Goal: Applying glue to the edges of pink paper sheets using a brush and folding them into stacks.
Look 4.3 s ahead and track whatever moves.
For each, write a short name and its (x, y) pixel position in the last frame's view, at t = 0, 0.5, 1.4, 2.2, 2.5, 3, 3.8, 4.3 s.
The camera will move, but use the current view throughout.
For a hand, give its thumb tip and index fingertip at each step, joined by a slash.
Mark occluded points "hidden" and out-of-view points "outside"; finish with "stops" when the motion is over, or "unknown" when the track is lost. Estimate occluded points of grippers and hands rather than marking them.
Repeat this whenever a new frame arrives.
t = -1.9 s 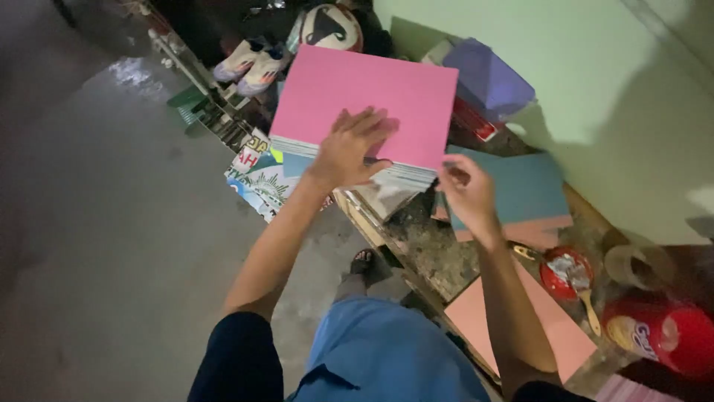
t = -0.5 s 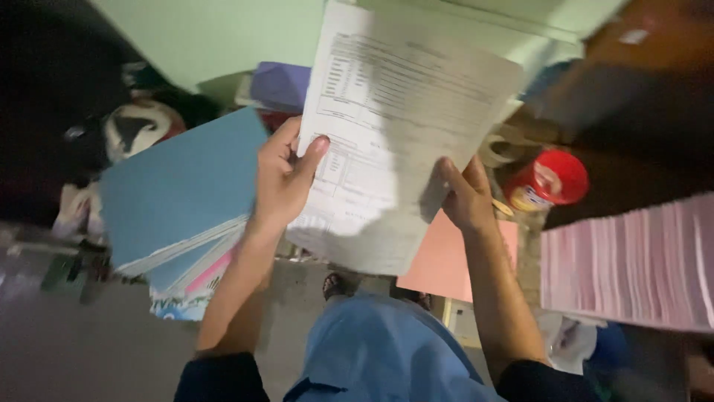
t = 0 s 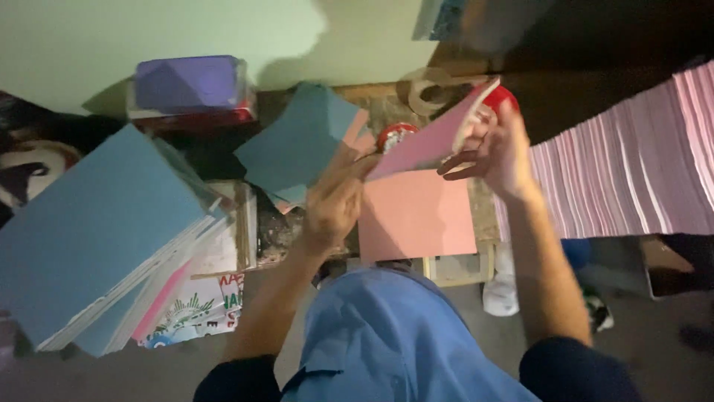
pink-covered pad of paper: (437, 136) (446, 166) (422, 207) (415, 210) (415, 209) (410, 209) stops
left hand: (367, 174)/(379, 165) (436, 261)/(416, 223) (375, 219)/(358, 196) (372, 206)/(359, 185) (371, 205)/(359, 189) (365, 204)/(348, 187) (376, 206)/(353, 192) (374, 203)/(353, 189)
right hand: (513, 103)/(449, 130) (478, 156)/(471, 164) (470, 197)/(472, 200) (462, 200)/(465, 200) (463, 199)/(465, 199) (458, 197)/(462, 196) (460, 199)/(462, 196) (463, 192)/(465, 189)

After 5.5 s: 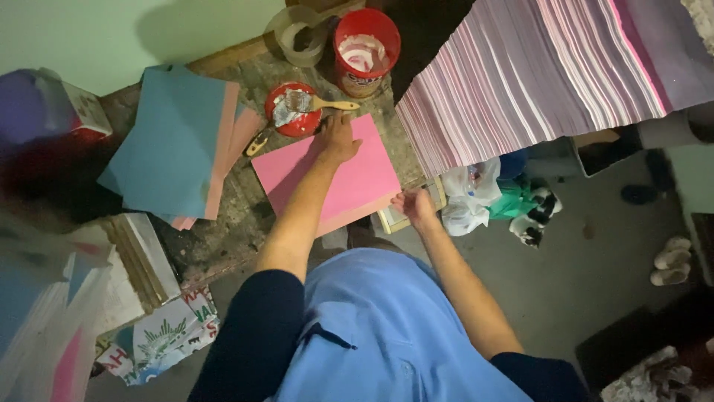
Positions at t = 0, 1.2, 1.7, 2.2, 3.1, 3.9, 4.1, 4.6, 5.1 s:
left hand: (361, 141)/(347, 119) (287, 189)/(271, 178) (366, 128)/(356, 112) (360, 131)/(347, 109) (274, 168)/(257, 156) (295, 229)/(299, 186) (302, 236)/(301, 187) (293, 226)/(279, 222) (293, 213)/(297, 188)
right hand: (405, 190)/(400, 190) (387, 159)/(388, 157) (391, 185)/(385, 188) (397, 185)/(390, 189) (319, 231)/(304, 219) (337, 213)/(320, 202) (369, 201)/(355, 185) (397, 186)/(401, 174) (347, 105)/(349, 111)

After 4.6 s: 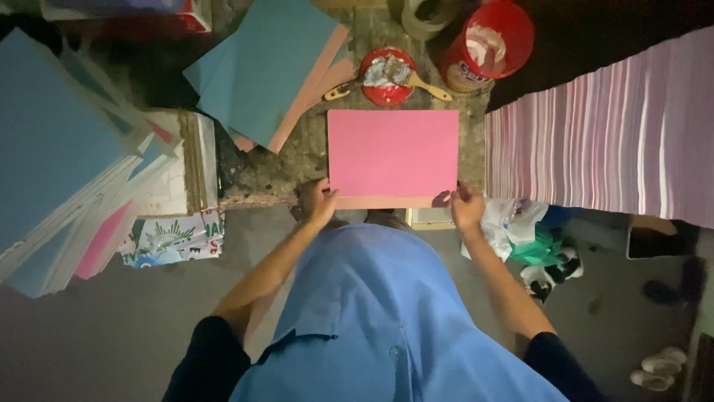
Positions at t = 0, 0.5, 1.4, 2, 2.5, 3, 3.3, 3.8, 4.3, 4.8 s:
wooden-handled glue brush: (417, 82) (418, 80) (428, 137) (355, 210) (356, 207) (366, 205) (398, 208) (378, 208) (460, 219) (453, 216)
left hand: (340, 188)/(326, 178) (347, 176)/(362, 154) (340, 181)/(364, 159) (337, 176)/(362, 157) (336, 175)/(361, 159) (334, 177)/(362, 159) (335, 177)/(361, 159) (336, 177)/(362, 160) (337, 179)/(364, 158) (338, 176)/(367, 157)
right hand: (453, 190)/(460, 181) (443, 91)/(441, 98) (433, 149)/(439, 151) (363, 223)/(363, 215) (366, 220)/(364, 214) (374, 211)/(374, 215) (405, 225)/(405, 220) (384, 219)/(383, 216) (459, 233)/(463, 233) (450, 232)/(451, 234)

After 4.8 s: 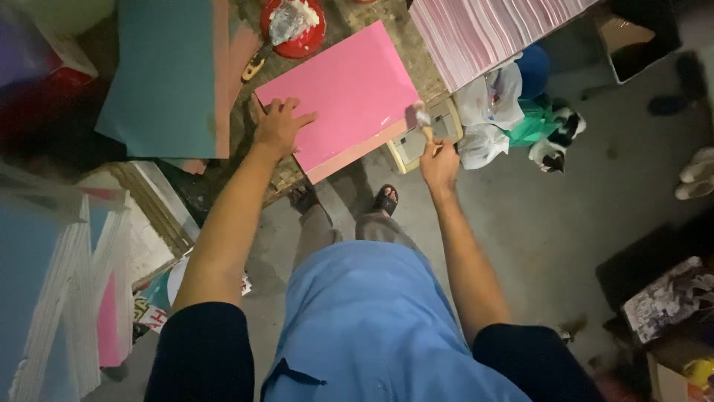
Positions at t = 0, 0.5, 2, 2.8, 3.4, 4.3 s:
wooden-handled glue brush: (426, 127) (421, 132) (430, 123) (402, 140) (411, 133) (364, 162)
right hand: (430, 144)/(433, 145) (426, 143)/(428, 145) (434, 133)/(430, 137) (408, 153)/(413, 151) (415, 147)/(418, 146) (368, 174)/(373, 172)

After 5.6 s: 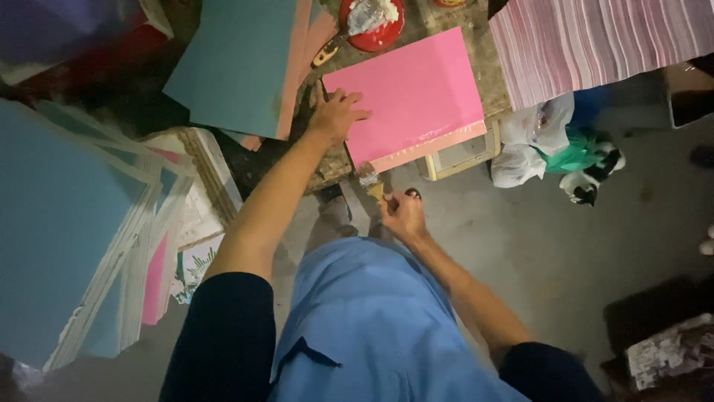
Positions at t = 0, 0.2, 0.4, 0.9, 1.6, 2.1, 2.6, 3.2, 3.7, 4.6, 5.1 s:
wooden-handled glue brush: (376, 190) (383, 187) (399, 189) (409, 186) (409, 163) (475, 143) (457, 155) (420, 181) (413, 185) (464, 162) (509, 158)
right hand: (383, 199)/(386, 205) (391, 198)/(395, 198) (402, 203)/(407, 198) (429, 195)/(426, 189) (424, 164)/(424, 163) (491, 149)/(491, 148) (473, 163)/(470, 165) (426, 195)/(427, 189) (422, 200)/(422, 197) (472, 175)/(472, 172) (506, 174)/(507, 171)

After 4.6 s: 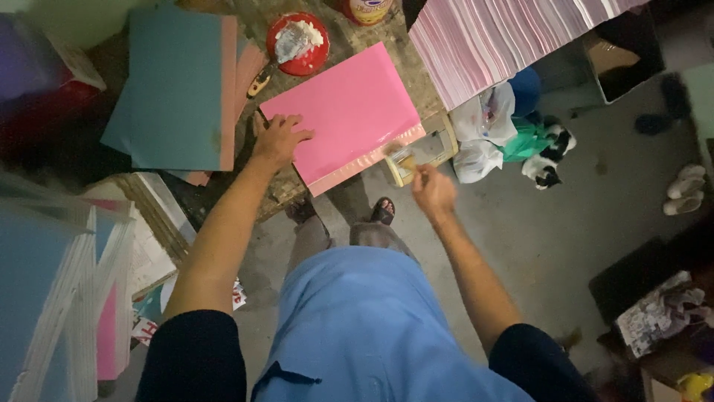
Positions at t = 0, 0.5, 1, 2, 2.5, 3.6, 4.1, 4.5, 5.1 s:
wooden-handled glue brush: (408, 163) (446, 152) (454, 140) (453, 137) (449, 144) (423, 150) (441, 146) (440, 145) (333, 181)
left hand: (295, 159)/(310, 136) (293, 159)/(308, 137) (293, 156)/(307, 135) (311, 159)/(314, 131) (295, 158)/(311, 138) (302, 161)/(310, 136) (296, 159)/(326, 124) (297, 161)/(327, 131) (300, 164)/(319, 134)
right hand: (417, 173)/(418, 171) (446, 167)/(447, 165) (459, 151)/(463, 152) (457, 153)/(462, 151) (453, 157)/(457, 157) (432, 160)/(436, 158) (444, 155)/(449, 156) (443, 159)/(447, 157) (348, 191)/(351, 185)

